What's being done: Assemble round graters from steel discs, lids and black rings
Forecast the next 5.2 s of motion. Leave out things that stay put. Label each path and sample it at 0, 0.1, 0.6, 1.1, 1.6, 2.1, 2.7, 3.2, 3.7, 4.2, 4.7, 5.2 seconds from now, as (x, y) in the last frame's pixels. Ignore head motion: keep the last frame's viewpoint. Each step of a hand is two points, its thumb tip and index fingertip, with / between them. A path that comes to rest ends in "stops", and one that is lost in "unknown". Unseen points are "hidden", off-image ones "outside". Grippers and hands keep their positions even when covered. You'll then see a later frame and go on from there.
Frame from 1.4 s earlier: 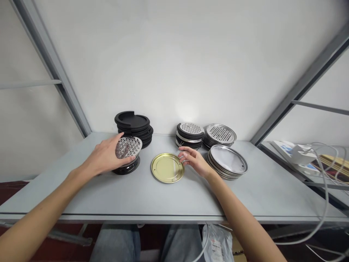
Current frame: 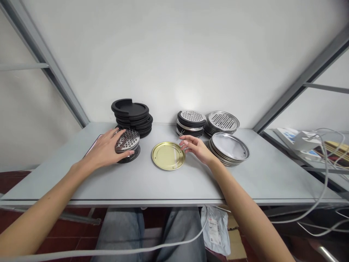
thin spiked steel disc: (127, 140) (127, 140) (119, 136) stops
gold tin lid: (168, 156) (168, 156) (169, 156) (168, 156) (168, 153) (168, 149) (218, 143) (231, 144) stops
black ring holder: (191, 122) (191, 122) (191, 122) (191, 122) (191, 122) (191, 122) (191, 122) (191, 122) (191, 122) (188, 122) (188, 124) (168, 155)
perforated steel lid: (193, 116) (193, 116) (193, 116) (193, 116) (193, 116) (193, 116) (193, 116) (193, 116) (193, 116) (190, 115) (191, 117) (167, 147)
left hand: (132, 151)/(126, 130) (132, 151)/(126, 130) (164, 161)/(170, 152) (169, 172)/(169, 146) (168, 167)/(165, 144) (168, 159)/(165, 142) (163, 151)/(167, 145) (165, 152)/(169, 150) (165, 154)/(169, 152) (165, 155)/(167, 152) (164, 154)/(168, 151) (153, 150)/(158, 140)
right hand: (184, 142)/(180, 139) (184, 142)/(180, 139) (192, 135)/(191, 135) (182, 149)/(177, 148) (181, 149)/(178, 148) (175, 160)/(172, 152) (230, 159)/(231, 152) (230, 157)/(226, 153) (227, 155)/(224, 147) (190, 128)/(192, 116) (193, 126)/(190, 120) (179, 163)/(172, 158)

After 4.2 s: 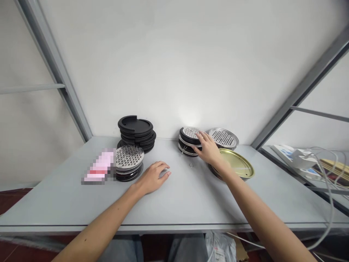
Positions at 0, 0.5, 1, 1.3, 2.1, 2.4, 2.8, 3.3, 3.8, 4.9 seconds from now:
black ring holder: (190, 138) (191, 140) (172, 173) (169, 177) (170, 173) (168, 174) (172, 169) (165, 158) (161, 141) (173, 152)
perforated steel lid: (193, 132) (194, 134) (172, 165) (168, 169) (172, 167) (171, 169) (175, 162) (193, 149) (171, 167) (167, 170)
gold tin lid: hidden hidden hidden hidden hidden hidden hidden (194, 156) (170, 177) (167, 184)
left hand: (170, 173)/(172, 169) (169, 172)/(172, 169) (159, 169)/(164, 158) (162, 163)/(164, 155) (172, 180)/(169, 161) (173, 190)/(174, 164) (171, 177)/(174, 165) (153, 164)/(155, 150) (159, 154)/(159, 142) (160, 161)/(166, 151)
right hand: (193, 145)/(195, 134) (196, 143)/(193, 138) (185, 182)/(177, 176) (175, 187)/(170, 181) (187, 173)/(178, 164) (182, 184)/(176, 168) (186, 174)/(181, 164) (214, 152)/(202, 151) (177, 183)/(172, 175) (191, 155)/(197, 138)

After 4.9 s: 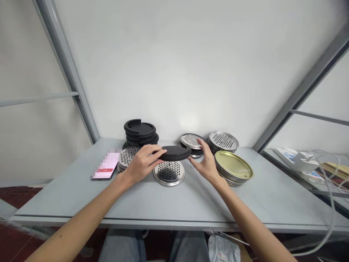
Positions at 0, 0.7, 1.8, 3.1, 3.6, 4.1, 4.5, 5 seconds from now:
black ring holder: (173, 153) (160, 125) (143, 127) stops
left hand: (162, 161)/(168, 151) (150, 137)/(151, 125) (131, 128)/(127, 124) (131, 128)/(130, 125) (139, 137)/(141, 129) (173, 185)/(170, 158) (171, 187)/(171, 160) (172, 175)/(171, 162)
right hand: (191, 156)/(196, 140) (173, 138)/(168, 132) (160, 133)/(155, 124) (146, 132)/(148, 126) (166, 139)/(165, 132) (179, 186)/(176, 159) (179, 184)/(176, 158) (178, 177)/(172, 165)

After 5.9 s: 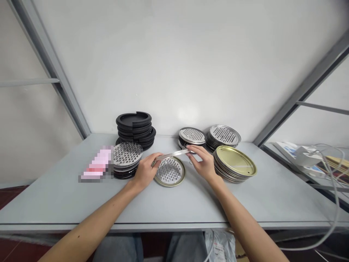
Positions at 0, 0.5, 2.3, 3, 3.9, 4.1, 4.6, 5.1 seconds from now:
perforated steel lid: (173, 154) (172, 155) (226, 133) stops
gold tin lid: (169, 172) (169, 172) (170, 171) (170, 172) (170, 171) (171, 171) (173, 174) (176, 177)
thin spiked steel disc: (169, 172) (169, 172) (170, 171) (170, 171) (170, 171) (170, 171) (173, 174) (175, 176)
small metal hook ring: (191, 162) (191, 162) (191, 162) hidden (188, 162) (188, 162) (182, 159) (180, 164)
left hand: (161, 159)/(164, 155) (165, 160)/(165, 157) (166, 167)/(169, 167) (170, 191)/(168, 159) (171, 186)/(168, 158) (171, 187)/(168, 158) (173, 193)/(173, 163) (174, 195)/(175, 166)
right hand: (189, 155)/(186, 148) (190, 152)/(189, 149) (239, 139)/(242, 139) (186, 157)/(183, 154) (188, 162)/(189, 160) (188, 162)/(189, 164) (183, 159)/(181, 159) (181, 163)/(179, 164)

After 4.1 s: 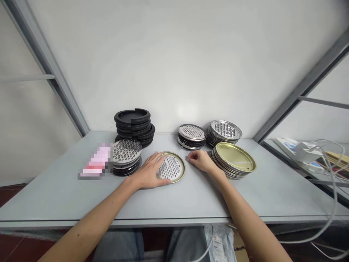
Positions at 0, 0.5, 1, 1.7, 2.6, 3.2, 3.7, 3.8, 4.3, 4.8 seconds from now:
gold tin lid: (170, 168) (172, 171) (175, 173) stops
thin spiked steel disc: (170, 167) (172, 171) stops
small metal hook ring: (188, 159) (181, 156) (180, 160) hidden hidden hidden (180, 156) (180, 156) (181, 153) (183, 155)
left hand: (170, 183)/(168, 155) (172, 189)/(172, 160) (174, 191)/(175, 163) (173, 190)/(173, 163) (174, 191)/(170, 154) (173, 191)/(172, 156) (173, 191)/(172, 157) unknown
right hand: (187, 159)/(188, 161) (182, 156)/(181, 156) (180, 160)/(178, 160) (181, 161)/(179, 161) (182, 160)/(181, 162) (182, 160)/(181, 162) (181, 155)/(179, 157) (181, 155)/(179, 157) (181, 154)/(180, 154) (182, 155)/(183, 155)

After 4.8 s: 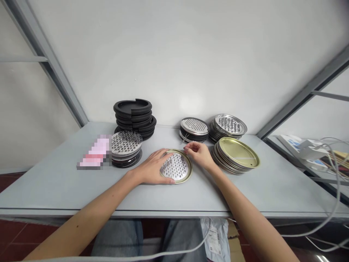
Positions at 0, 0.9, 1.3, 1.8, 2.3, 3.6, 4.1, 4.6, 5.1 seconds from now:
thin spiked steel disc: (174, 167) hidden hidden (175, 167) (176, 166) (178, 169) (178, 168) (181, 155) (173, 154)
right hand: (184, 149)/(185, 149) (183, 152)/(183, 154) (183, 154)/(181, 155) (184, 154)/(182, 155) (184, 153)/(183, 155) (183, 154)/(181, 156) (183, 154)/(183, 157) (189, 143)/(188, 142) (185, 152)/(181, 140)

